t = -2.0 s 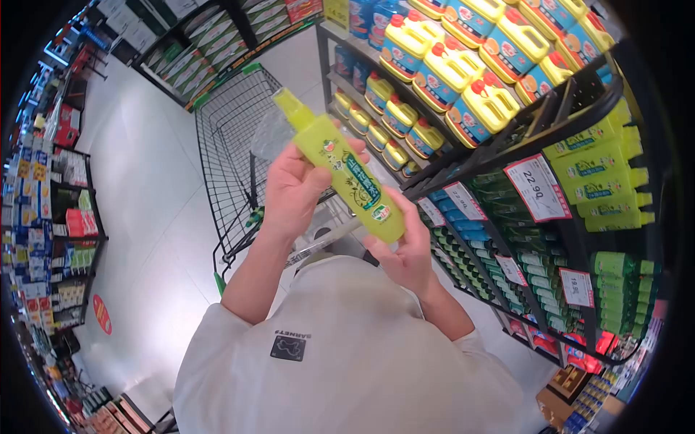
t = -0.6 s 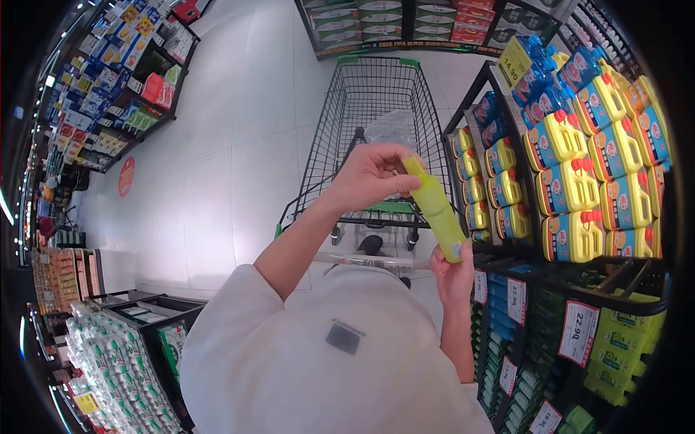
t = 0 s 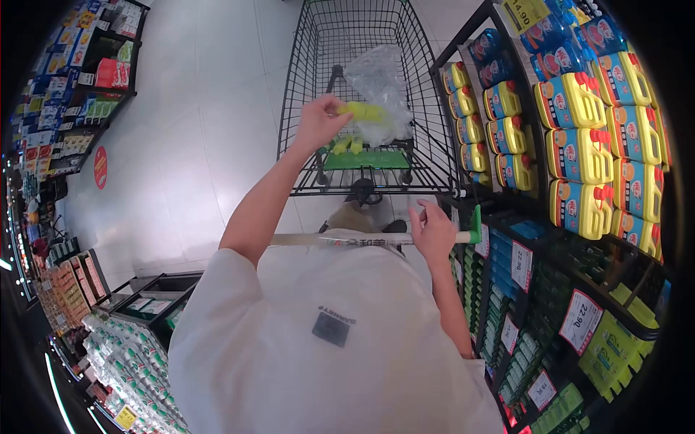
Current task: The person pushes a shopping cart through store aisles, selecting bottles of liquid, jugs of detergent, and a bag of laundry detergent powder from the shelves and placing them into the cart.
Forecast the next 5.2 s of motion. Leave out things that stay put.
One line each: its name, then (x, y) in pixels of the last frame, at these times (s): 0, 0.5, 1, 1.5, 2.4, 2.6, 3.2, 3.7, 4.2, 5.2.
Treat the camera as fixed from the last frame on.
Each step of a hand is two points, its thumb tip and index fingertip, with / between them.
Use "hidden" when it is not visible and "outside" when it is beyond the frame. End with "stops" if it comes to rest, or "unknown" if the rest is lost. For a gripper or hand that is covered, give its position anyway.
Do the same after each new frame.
black wire shopping cart with green trim: (361, 109) (361, 110) (366, 91) (376, 90) (382, 85) (386, 87) (389, 82) (395, 66) (396, 37) outside
lime-green spray bottle: (364, 112) (344, 143) (366, 138) (380, 40) stops
left hand: (351, 115)/(344, 110) (375, 144)/(378, 140) (366, 150)/(372, 145) (371, 144)/(372, 141) unknown
right hand: (413, 212)/(420, 205) (412, 210)/(422, 205) (412, 207)/(421, 202) (414, 197)/(424, 194) (418, 166)/(426, 166) (421, 163)/(429, 164) (424, 150)/(434, 153) (434, 130)/(442, 130) (444, 95)/(450, 97) (438, 50)/(443, 52)

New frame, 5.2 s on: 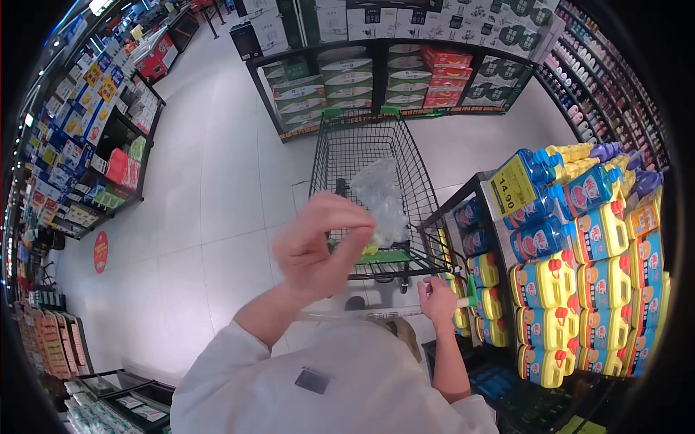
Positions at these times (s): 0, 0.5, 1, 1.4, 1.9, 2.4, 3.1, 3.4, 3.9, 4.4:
black wire shopping cart with green trim: (369, 204) (382, 194) (398, 201) (415, 197) (399, 194) (398, 192) (383, 194) stops
yellow detergent jug with blue label and red pump: (534, 286) (534, 286) (534, 286) (534, 286) (534, 286) (538, 282) (533, 274) (475, 248) (422, 238) (419, 236)
right hand: (421, 285)/(426, 283) (415, 276)/(420, 276) (414, 278)/(417, 274) (516, 276)/(524, 268) (558, 289)/(564, 288) (552, 285)/(562, 285) (561, 268)/(572, 253) (539, 198)/(526, 189) (455, 228)/(447, 222) (461, 226)/(448, 224)

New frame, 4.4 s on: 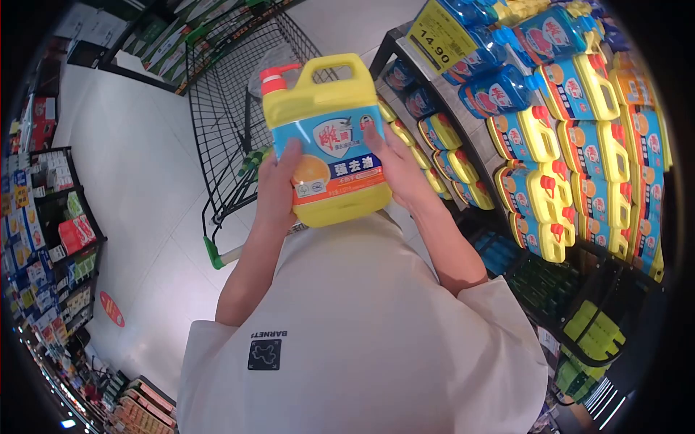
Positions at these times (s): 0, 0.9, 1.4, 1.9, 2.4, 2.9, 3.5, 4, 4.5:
yellow detergent jug with blue label and red pump: (329, 144) (399, 165) (374, 168) (379, 142) (457, 114) (451, 99) (408, 97) (377, 93) (415, 116)
left hand: (299, 141)/(312, 140) (395, 208)/(395, 129) (358, 163)/(359, 141) (341, 111)/(350, 99) (428, 120)/(436, 91) (374, 90)/(402, 78) (316, 94)/(354, 84) (282, 103)/(321, 93) (414, 207)/(384, 114)
right hand: (368, 125)/(355, 120) (409, 149)/(372, 144) (419, 154)/(370, 150) (412, 197)/(409, 156) (500, 180)/(476, 138) (516, 175)/(479, 131) (485, 156)/(443, 120) (445, 148)/(414, 113) (429, 108)/(393, 96)

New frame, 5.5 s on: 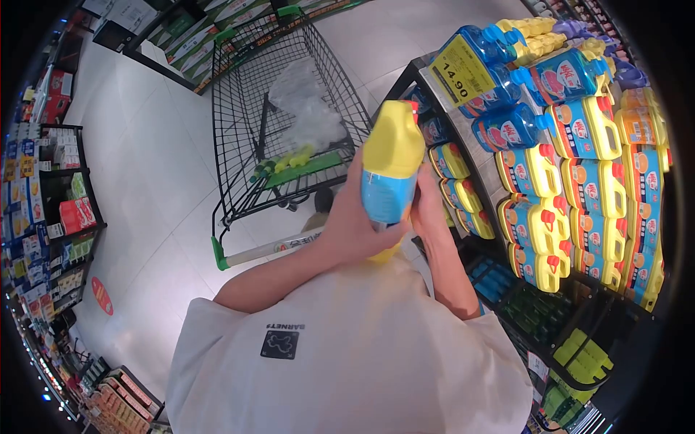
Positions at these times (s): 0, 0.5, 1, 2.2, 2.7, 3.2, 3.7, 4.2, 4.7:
black wire shopping cart with green trim: (285, 125) (285, 125) (293, 119) (292, 94) (288, 93) (289, 91) (300, 71) (312, 59) (332, 31)
yellow detergent jug with blue label and red pump: (391, 176) (346, 161) (328, 104) (328, 118) (342, 75) stops
left hand: (407, 225)/(372, 146) (310, 122)/(306, 104) (322, 120)/(316, 116) (325, 151)/(326, 139) (276, 200)/(274, 179) (264, 204)/(254, 209) (245, 170)/(237, 182) (238, 138)/(230, 147) (245, 86)/(236, 93)
right hand: (426, 159)/(401, 152) (360, 189)/(364, 148) (371, 191)/(378, 171) (361, 178)/(371, 168) (367, 164)/(374, 157) (364, 148)/(372, 147) (355, 140)/(361, 143) (349, 126)/(354, 131) (346, 92)/(352, 104)

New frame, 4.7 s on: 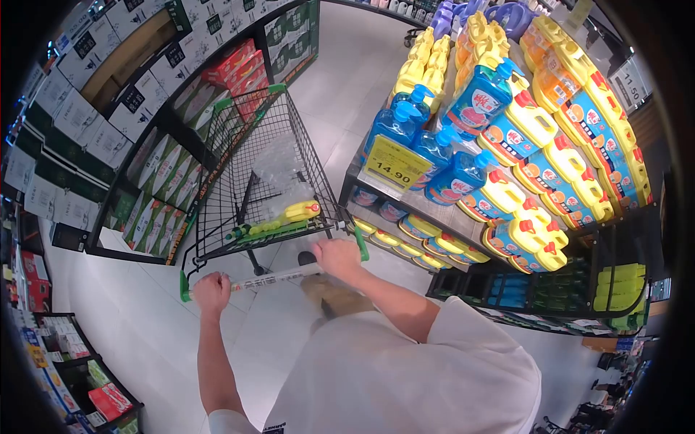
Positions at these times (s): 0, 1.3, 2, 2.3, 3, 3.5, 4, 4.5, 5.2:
black wire shopping cart with green trim: (266, 184) (292, 82) (307, 71) (307, 62) (318, 58) (324, 56) (327, 50) (320, 24) (320, 24)
yellow detergent jug with orange label: hidden (406, 87) (406, 87) (406, 87) (406, 87) (406, 87) (398, 77) (345, 25) (327, 22)
left hand: (225, 276)/(220, 285) (223, 123)/(217, 128) (248, 79)/(243, 85) (253, 73)/(249, 79) (262, 62)/(257, 67) (267, 56)/(260, 61) (277, 52)/(272, 55) (326, 20)/(343, 17) (317, 5)/(322, 11)
right hand: (314, 245)/(323, 250) (287, 126)/(294, 134) (305, 88)/(313, 99) (310, 82)/(317, 93) (332, 62)/(338, 60) (410, 69)/(420, 65) (398, 60)/(408, 60) outside (334, 8)/(341, 15)

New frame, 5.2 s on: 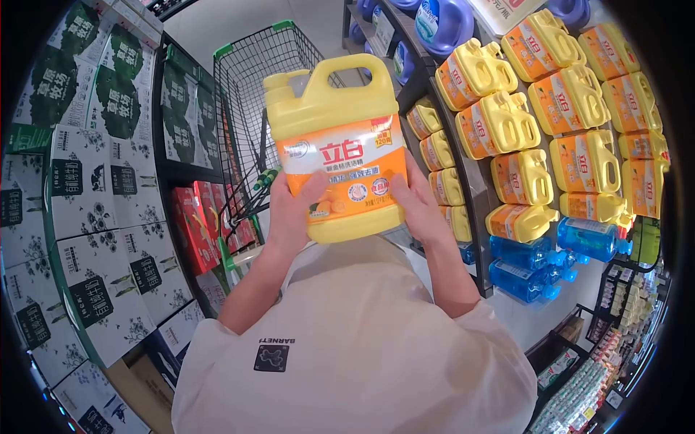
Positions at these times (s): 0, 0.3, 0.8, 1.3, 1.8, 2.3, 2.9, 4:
black wire shopping cart with green trim: (261, 114) (261, 114) (261, 114) (261, 114) (261, 114) (261, 114) (261, 114) (296, 118)
yellow detergent jug with orange label: (340, 154) (340, 158) (360, 154) (397, 172) (407, 173) (404, 168) (377, 179) (291, 118)
left hand: (321, 175)/(327, 158) (277, 158)/(316, 149) (350, 199)/(339, 163) (400, 248)/(420, 239) (403, 257)/(421, 249) (391, 234)/(410, 216) (367, 232)/(345, 176) (296, 117)/(288, 110)
right hand: (389, 171)/(382, 141) (389, 165)/(376, 148) (398, 144)/(373, 141) (387, 158)/(338, 170) (391, 154)/(343, 166) (389, 154)/(351, 157) (407, 194)/(385, 168) (363, 178)/(372, 170)

